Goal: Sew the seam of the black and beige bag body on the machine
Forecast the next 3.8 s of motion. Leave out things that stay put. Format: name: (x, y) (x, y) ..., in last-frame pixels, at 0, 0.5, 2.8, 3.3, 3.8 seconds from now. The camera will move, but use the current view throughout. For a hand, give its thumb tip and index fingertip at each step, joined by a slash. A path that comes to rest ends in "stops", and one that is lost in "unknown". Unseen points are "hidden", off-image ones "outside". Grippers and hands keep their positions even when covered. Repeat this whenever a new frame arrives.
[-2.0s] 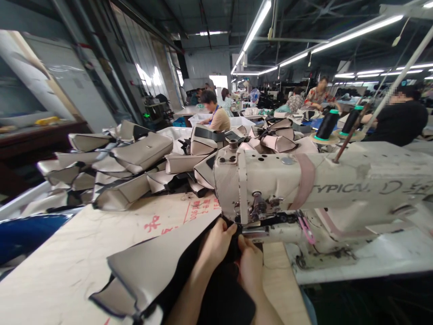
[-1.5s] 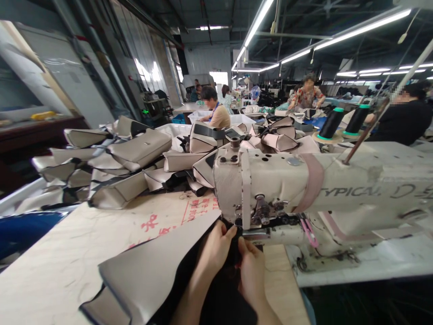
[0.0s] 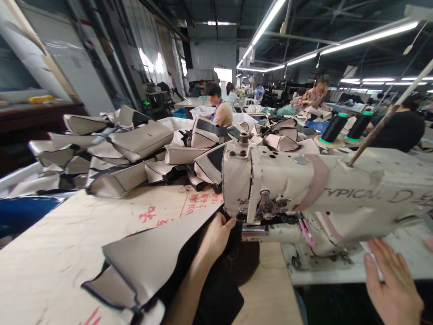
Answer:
black and beige bag body: (166, 269) (163, 275) hidden (190, 272) (195, 299)
right hand: (368, 263)/(374, 245) (382, 256)/(383, 234) unknown

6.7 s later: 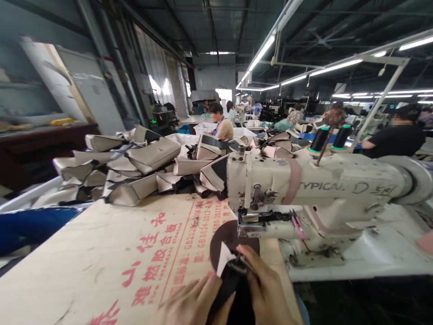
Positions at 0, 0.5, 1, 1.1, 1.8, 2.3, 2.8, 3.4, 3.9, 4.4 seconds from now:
black and beige bag body: (230, 289) (231, 282) (227, 299) (234, 299) (236, 274) (236, 271) (232, 278) (223, 294) (226, 290) (231, 274)
right hand: (249, 274)/(238, 254) (243, 262)/(234, 243) (248, 265)/(239, 246) (252, 264)/(241, 248) (246, 261)/(237, 243) (248, 268)/(240, 267) (250, 264)/(246, 262) (247, 258)/(242, 257) (244, 250)/(239, 245) (246, 242)/(240, 244)

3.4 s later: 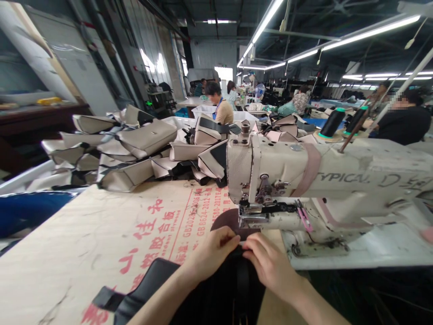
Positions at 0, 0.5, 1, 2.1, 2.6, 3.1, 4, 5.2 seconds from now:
black and beige bag body: (220, 293) (224, 288) (229, 271) (209, 243) (213, 243) (203, 237) (185, 247) (182, 240)
left hand: (240, 239)/(237, 249) (220, 251)/(239, 239) (231, 237)/(238, 237) (228, 205)/(223, 210) unknown
right hand: (248, 253)/(242, 252) (244, 244)/(239, 239) (246, 235)/(239, 237) (242, 219)/(232, 228) (243, 218)/(234, 228) (241, 218)/(233, 225) stops

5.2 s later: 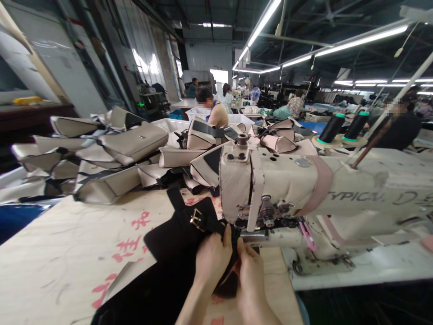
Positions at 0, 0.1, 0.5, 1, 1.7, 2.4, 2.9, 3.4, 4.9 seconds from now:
black and beige bag body: (169, 271) (168, 272) (166, 272) (165, 272) (166, 275) (170, 272) (166, 264) (170, 255) (169, 261)
left hand: (226, 229)/(227, 243) (227, 228)/(227, 240) (226, 228)/(226, 237) (226, 226)/(226, 236) (226, 227)/(226, 239) (227, 228)/(227, 239) (223, 230)/(225, 236) (224, 223)/(227, 229) (218, 260)/(226, 231)
right hand: (239, 238)/(232, 244) (239, 237)/(232, 244) (238, 235)/(234, 252) (379, 256)/(389, 235) (308, 258)/(301, 249) (237, 233)/(236, 248) (236, 240)/(239, 257) (243, 236)/(238, 253) unknown

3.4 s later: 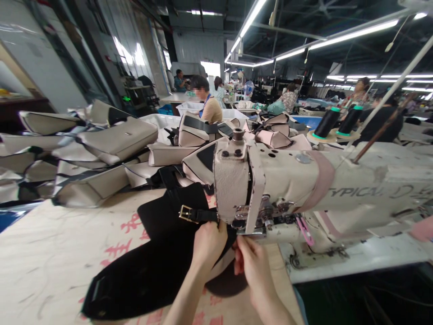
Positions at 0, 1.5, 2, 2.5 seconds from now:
black and beige bag body: (162, 262) (162, 267) (96, 310) outside
left hand: (220, 223)/(223, 230) (214, 262)/(222, 232) (140, 310)/(164, 267) (171, 302)/(178, 274)

